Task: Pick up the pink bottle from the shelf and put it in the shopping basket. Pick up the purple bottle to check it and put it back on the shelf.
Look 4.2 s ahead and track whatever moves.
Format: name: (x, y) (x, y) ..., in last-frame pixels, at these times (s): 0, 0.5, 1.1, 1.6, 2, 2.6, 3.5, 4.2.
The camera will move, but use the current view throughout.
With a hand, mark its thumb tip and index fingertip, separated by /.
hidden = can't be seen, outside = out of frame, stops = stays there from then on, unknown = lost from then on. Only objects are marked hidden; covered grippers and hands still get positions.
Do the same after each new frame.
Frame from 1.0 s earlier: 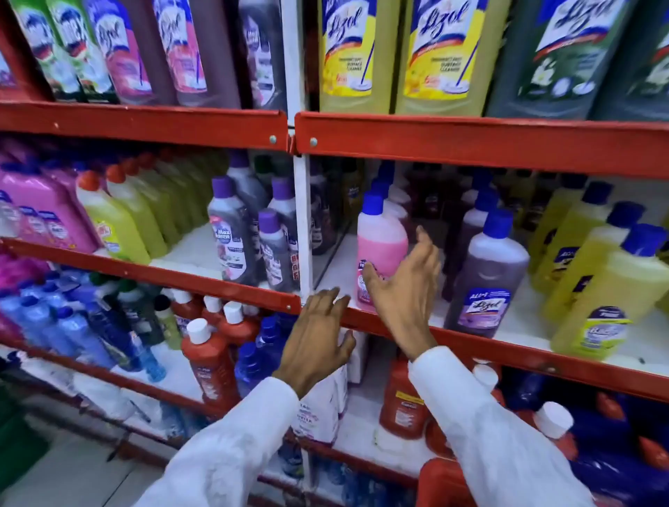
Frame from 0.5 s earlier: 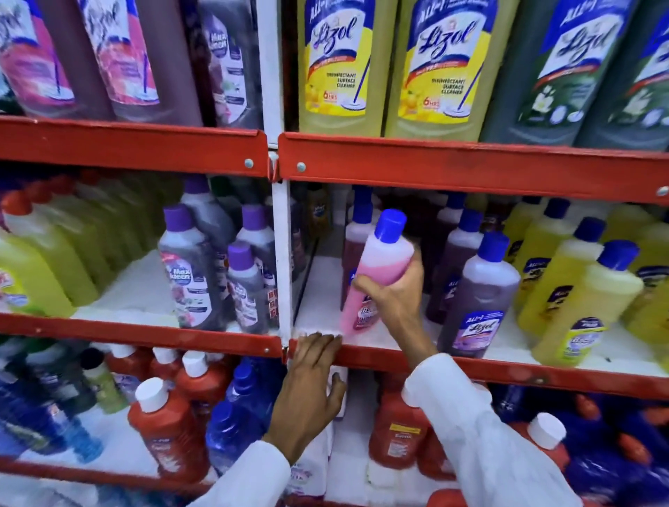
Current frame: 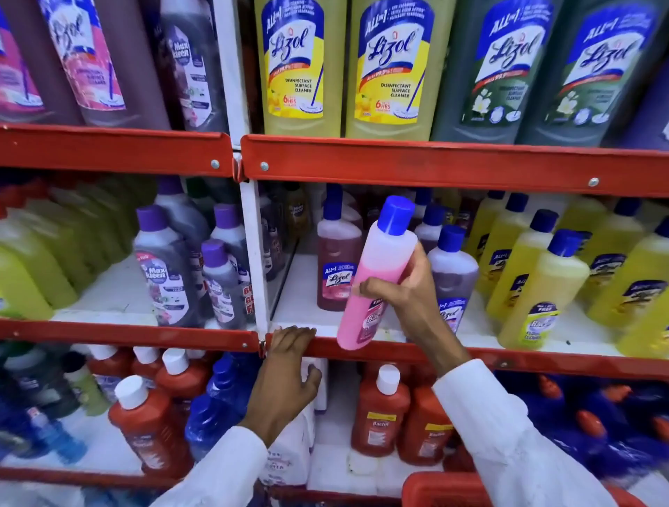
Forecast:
pink bottle with blue cap: (376, 277) (480, 418) outside outside outside stops
purple Lizol bottle: (451, 284) (451, 284) (451, 284) (451, 284) (451, 284) (438, 283) (455, 281) (435, 282)
left hand: (313, 366)/(314, 329) (491, 469)/(467, 423) outside outside (467, 443)/(467, 412) (405, 386)/(400, 340) (391, 383)/(405, 337) (406, 380)/(408, 335)
right hand: (358, 293)/(377, 242) (466, 442)/(482, 378) outside outside (511, 427)/(500, 406) (412, 296)/(456, 281) (431, 278)/(478, 263) (410, 284)/(464, 266)

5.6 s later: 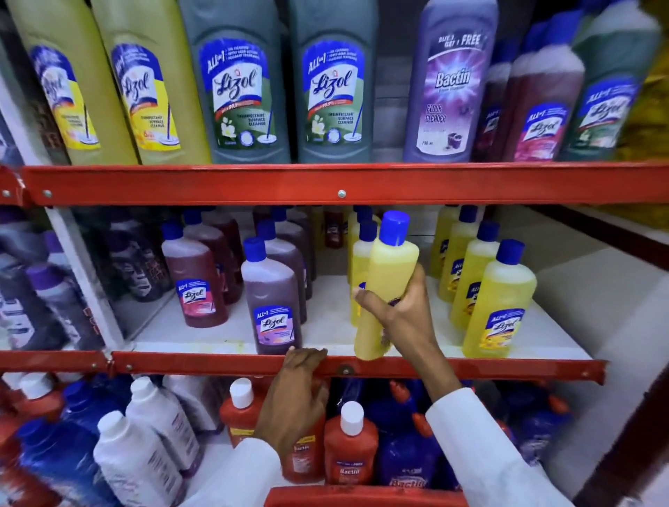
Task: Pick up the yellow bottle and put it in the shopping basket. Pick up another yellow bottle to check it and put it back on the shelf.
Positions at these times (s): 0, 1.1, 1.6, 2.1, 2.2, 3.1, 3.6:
yellow Bactin bottle: (385, 287) outside outside outside outside hidden hidden
yellow Lizol bottle: (500, 303) (500, 303) (500, 303) (500, 303) (500, 303) (533, 289) (514, 295)
left hand: (324, 381)/(325, 347) outside outside (422, 429)/(423, 394) (433, 410)/(428, 364) (422, 388)/(424, 355) (422, 390)/(426, 354)
right hand: (355, 292)/(390, 263) outside outside (448, 433)/(447, 425) (461, 402)/(463, 398) (540, 301)/(498, 271) (486, 293)/(533, 285)

